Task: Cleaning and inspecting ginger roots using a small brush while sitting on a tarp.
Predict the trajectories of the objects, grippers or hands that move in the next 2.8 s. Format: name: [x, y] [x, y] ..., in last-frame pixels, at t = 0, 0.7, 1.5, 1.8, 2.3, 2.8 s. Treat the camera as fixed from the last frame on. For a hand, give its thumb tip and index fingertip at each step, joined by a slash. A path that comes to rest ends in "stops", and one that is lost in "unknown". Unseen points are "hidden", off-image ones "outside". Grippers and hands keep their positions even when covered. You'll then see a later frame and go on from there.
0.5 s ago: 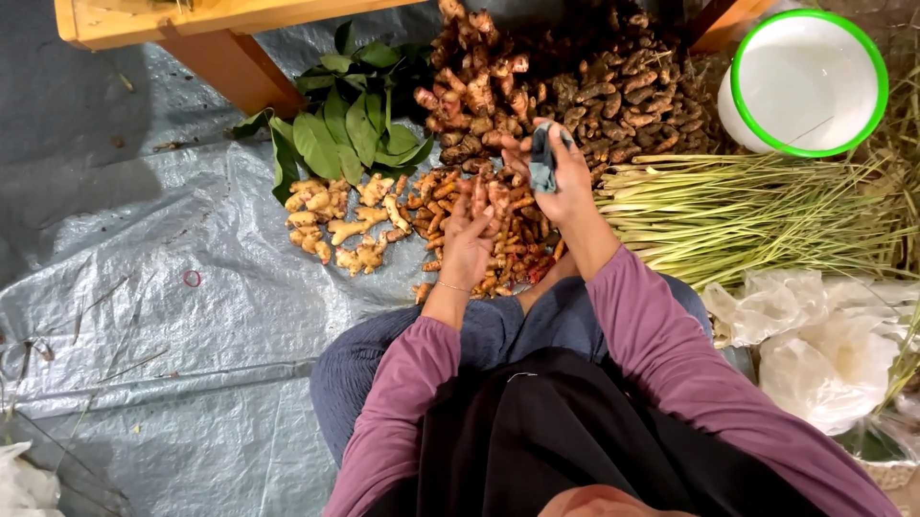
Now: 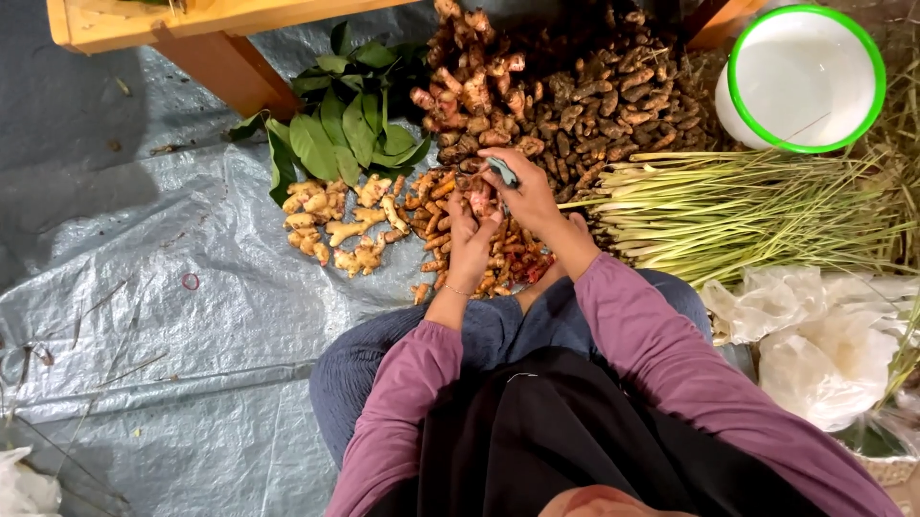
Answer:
pinkish knobby ginger root: [479, 197] [471, 188] [468, 187] [468, 183] [454, 175] [473, 177]
blue-grey scrubbing cloth: [503, 171] [495, 178] [501, 174] [507, 173] [482, 198] [519, 166]
left hand: [498, 214]/[466, 183] [474, 203]/[449, 185] [465, 206]/[444, 184] [462, 201]/[443, 174] [459, 198]/[436, 174] [484, 204]/[456, 180]
right hand: [485, 170]/[478, 148] [486, 172]/[483, 141] [477, 168]/[502, 154] [496, 171]/[492, 151] [468, 197]/[453, 174] [503, 147]/[495, 143]

